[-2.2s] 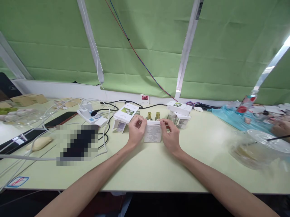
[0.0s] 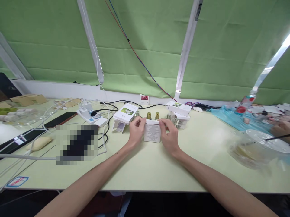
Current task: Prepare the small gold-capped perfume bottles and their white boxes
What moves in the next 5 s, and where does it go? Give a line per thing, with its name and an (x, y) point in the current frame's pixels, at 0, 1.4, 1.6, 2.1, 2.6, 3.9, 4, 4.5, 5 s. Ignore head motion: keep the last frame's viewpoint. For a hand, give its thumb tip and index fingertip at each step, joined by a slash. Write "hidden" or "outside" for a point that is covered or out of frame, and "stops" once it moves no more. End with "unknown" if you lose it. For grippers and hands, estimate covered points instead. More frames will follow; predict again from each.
left hand: (146, 118)/(143, 126) (146, 118)/(144, 123) (146, 118)/(144, 123) (146, 119)/(144, 123) (146, 118)/(144, 124) (146, 120)/(144, 125) (146, 120)/(144, 125) (146, 120)/(144, 125) (145, 120)/(147, 120)

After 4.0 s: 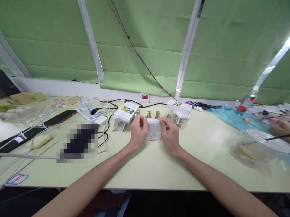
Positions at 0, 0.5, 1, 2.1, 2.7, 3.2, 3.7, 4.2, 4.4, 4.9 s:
left hand: (146, 118)/(144, 124) (146, 119)/(144, 124) (146, 118)/(147, 119) (148, 118)/(149, 120) (149, 118)/(152, 121) stops

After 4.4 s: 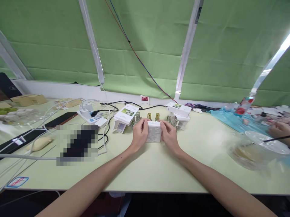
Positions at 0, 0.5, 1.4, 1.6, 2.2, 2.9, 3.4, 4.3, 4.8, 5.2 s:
white perfume box with red picture: (154, 132) (154, 132) (155, 133) (155, 132) (155, 132) (154, 130) (154, 135) (158, 133) (159, 133) (160, 132)
left hand: (148, 120)/(151, 124) (147, 121)/(151, 124) (148, 123)/(152, 124) (151, 124)/(154, 124) (155, 126)/(156, 123) (157, 125)/(155, 124) (150, 123)/(154, 124) (153, 129)/(153, 131) stops
right hand: (162, 122)/(157, 122) (161, 123)/(157, 122) (159, 123)/(157, 124) (159, 124)/(157, 124) (158, 124)/(157, 124) (162, 123)/(158, 121) (156, 127)/(152, 121) (159, 127)/(157, 120) (163, 124)/(160, 119) (164, 122)/(162, 119)

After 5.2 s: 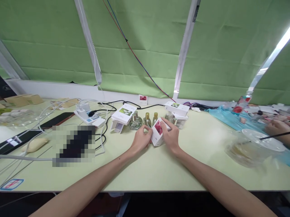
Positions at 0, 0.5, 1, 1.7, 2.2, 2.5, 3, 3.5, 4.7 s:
white perfume box with red picture: (158, 131) (157, 130) (158, 131) (160, 129) (162, 126) (161, 126) (160, 122) (160, 123) (159, 119)
left hand: (152, 130)/(150, 132) (149, 127)/(148, 129) (152, 132)/(152, 132) (156, 136)/(156, 129) (162, 143)/(159, 136) (160, 138)/(157, 134) (157, 136)/(152, 139) (156, 136)/(152, 140) (156, 139)/(155, 142)
right hand: (162, 121)/(160, 118) (165, 121)/(162, 118) (160, 123)/(159, 118) (158, 129)/(157, 120) (161, 124)/(160, 117) (158, 124)/(159, 117) (158, 125)/(160, 117) (163, 122)/(162, 121) (158, 114)/(157, 113)

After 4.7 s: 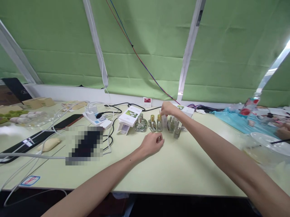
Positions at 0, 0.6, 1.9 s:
white perfume box with red picture: (164, 121) (155, 114) hidden
right hand: (163, 116)/(162, 115) (160, 113)/(156, 106) (131, 128)/(130, 108)

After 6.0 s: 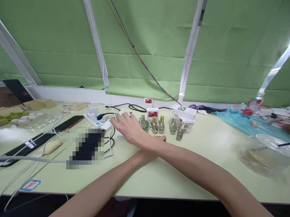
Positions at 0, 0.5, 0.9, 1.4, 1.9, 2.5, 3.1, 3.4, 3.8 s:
white perfume box with green picture: (123, 119) (145, 120) (158, 128) (166, 124) (169, 127) (169, 131) (165, 135) (163, 135) (162, 135)
right hand: (127, 126)/(114, 121) (150, 136)/(151, 122) (160, 142)/(167, 129) (167, 135)/(180, 118) (169, 133)/(177, 114) (165, 135)/(169, 117) (166, 134)/(165, 120) (169, 131)/(165, 120) (170, 129)/(165, 122)

